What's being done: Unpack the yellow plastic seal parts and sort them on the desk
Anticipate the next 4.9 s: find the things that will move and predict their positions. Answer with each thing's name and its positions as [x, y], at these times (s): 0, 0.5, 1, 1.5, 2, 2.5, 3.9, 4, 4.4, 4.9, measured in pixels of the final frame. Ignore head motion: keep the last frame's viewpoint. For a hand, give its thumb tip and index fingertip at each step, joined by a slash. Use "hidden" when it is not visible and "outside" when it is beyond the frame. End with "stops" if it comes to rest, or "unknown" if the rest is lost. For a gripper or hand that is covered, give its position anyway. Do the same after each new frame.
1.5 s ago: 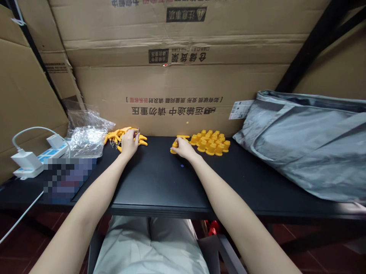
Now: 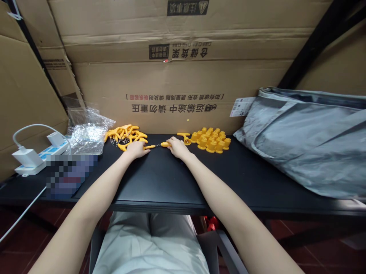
yellow T-handle corkscrew: [146, 148] [147, 144] [148, 142] stops
left hand: [149, 150]/[146, 147] [146, 146]/[149, 144] [148, 145]/[150, 142] [147, 145]/[149, 141] [147, 144]/[149, 140] [147, 145]/[149, 140] [152, 146]/[149, 140] [152, 146]/[149, 140] [153, 146]/[150, 140] [153, 147]/[152, 139]
right hand: [169, 146]/[165, 143] [166, 145]/[161, 140] [166, 143]/[161, 139] [167, 143]/[167, 137] [166, 144]/[168, 138] [166, 134]/[169, 143] [165, 137]/[168, 142] [165, 135]/[169, 142] [166, 133]/[168, 143] [168, 134]/[167, 141]

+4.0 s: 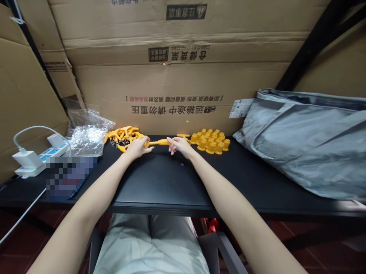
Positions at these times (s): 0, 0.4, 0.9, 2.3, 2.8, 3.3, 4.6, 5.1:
yellow T-handle corkscrew: [149, 143] [149, 143] [150, 142] [176, 135] stops
yellow plastic sleeve: [164, 142] [165, 143] [166, 142] [180, 141] stops
yellow T-handle corkscrew: hidden hidden hidden hidden hidden hidden [122, 136] [134, 135]
yellow plastic sleeve: hidden hidden hidden hidden hidden [195, 139] [173, 150] [170, 146]
left hand: [152, 148]/[149, 142] [152, 148]/[150, 141] [153, 148]/[152, 140] [146, 145]/[148, 139] [141, 146]/[145, 143] [139, 146]/[143, 143] [130, 138]/[132, 138] [135, 131]/[138, 131]
right hand: [165, 137]/[169, 144] [166, 134]/[168, 145] [168, 136]/[167, 142] [176, 145]/[182, 138] [178, 140]/[182, 134] [198, 141]/[198, 138] [172, 148]/[171, 146] [165, 151]/[169, 148]

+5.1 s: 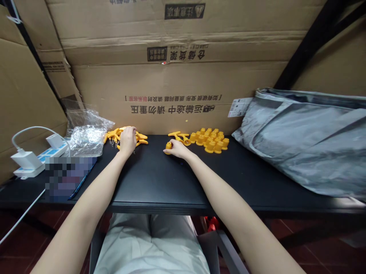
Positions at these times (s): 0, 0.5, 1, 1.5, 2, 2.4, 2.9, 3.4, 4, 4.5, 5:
yellow T-handle corkscrew: [133, 135] [149, 146] [150, 145] [148, 148] [145, 144] stops
yellow plastic sleeve: [169, 146] [168, 145] [169, 145] [167, 147] [170, 144] [168, 144] [168, 143] [165, 143] stops
left hand: [134, 131]/[137, 131] [154, 149]/[155, 150] [149, 149]/[152, 144] [148, 149]/[150, 147] [144, 147]/[146, 144] [145, 146]/[147, 143] [144, 146]/[146, 142] [147, 147]/[150, 144] [146, 147]/[149, 143] stops
right hand: [164, 151]/[168, 148] [164, 150]/[168, 148] [167, 150]/[169, 145] [168, 150]/[167, 146] [173, 148]/[170, 144] [169, 148]/[167, 144] [169, 146]/[166, 141] [164, 146]/[159, 141] [165, 143]/[165, 140] [164, 142]/[165, 139] [165, 140]/[166, 141]

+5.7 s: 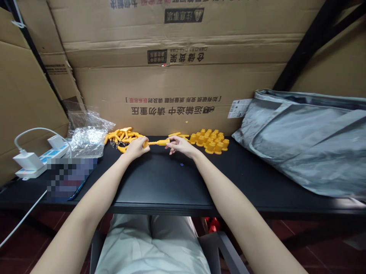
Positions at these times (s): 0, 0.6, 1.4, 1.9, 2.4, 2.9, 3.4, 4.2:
right hand: [165, 143]/[166, 141] [164, 141]/[165, 142] [164, 143]/[167, 140] [164, 145]/[166, 140] [163, 144]/[166, 143] [164, 145]/[165, 140] [165, 138]/[168, 146] [165, 135]/[166, 145]

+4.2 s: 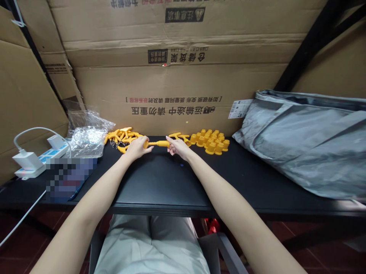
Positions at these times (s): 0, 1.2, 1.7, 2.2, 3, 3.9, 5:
yellow T-handle corkscrew: [148, 144] [172, 135] [171, 135] [167, 136] stops
yellow plastic sleeve: [164, 143] [176, 142] [174, 142] stops
yellow T-handle corkscrew: hidden hidden hidden hidden hidden [133, 140] [143, 141]
yellow plastic sleeve: hidden hidden hidden hidden [194, 139] [171, 150] [171, 145]
left hand: [152, 147]/[149, 142] [148, 146]/[151, 138] [149, 146]/[151, 138] [148, 146]/[150, 139] [148, 146]/[150, 139] [138, 147]/[140, 145] [144, 142]/[146, 141]
right hand: [165, 135]/[167, 145] [172, 144]/[174, 139] [171, 144]/[174, 137] [184, 135]/[186, 128] [197, 141]/[192, 137] [169, 143]/[171, 143] [166, 150]/[170, 145]

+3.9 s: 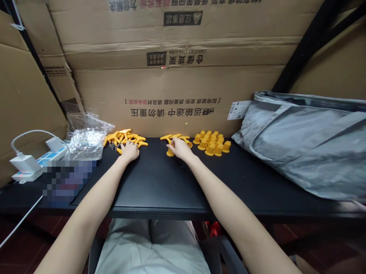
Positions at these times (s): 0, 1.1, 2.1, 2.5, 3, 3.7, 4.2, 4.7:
yellow T-handle corkscrew: [133, 142] [143, 143] [147, 148] [149, 150] [150, 147] [147, 145] stops
yellow plastic sleeve: [170, 151] [170, 147] [167, 154] [166, 148] [165, 145] stops
left hand: [137, 148]/[140, 147] [143, 143]/[145, 143] [145, 150]/[149, 146] [147, 152]/[150, 148] [150, 149]/[151, 148] [147, 147]/[147, 145] stops
right hand: [168, 145]/[170, 145] [166, 152]/[169, 147] [168, 158]/[165, 154] [165, 152]/[162, 146] [165, 149]/[161, 143] [165, 145]/[166, 144] [164, 144]/[166, 141] [168, 134]/[169, 147]

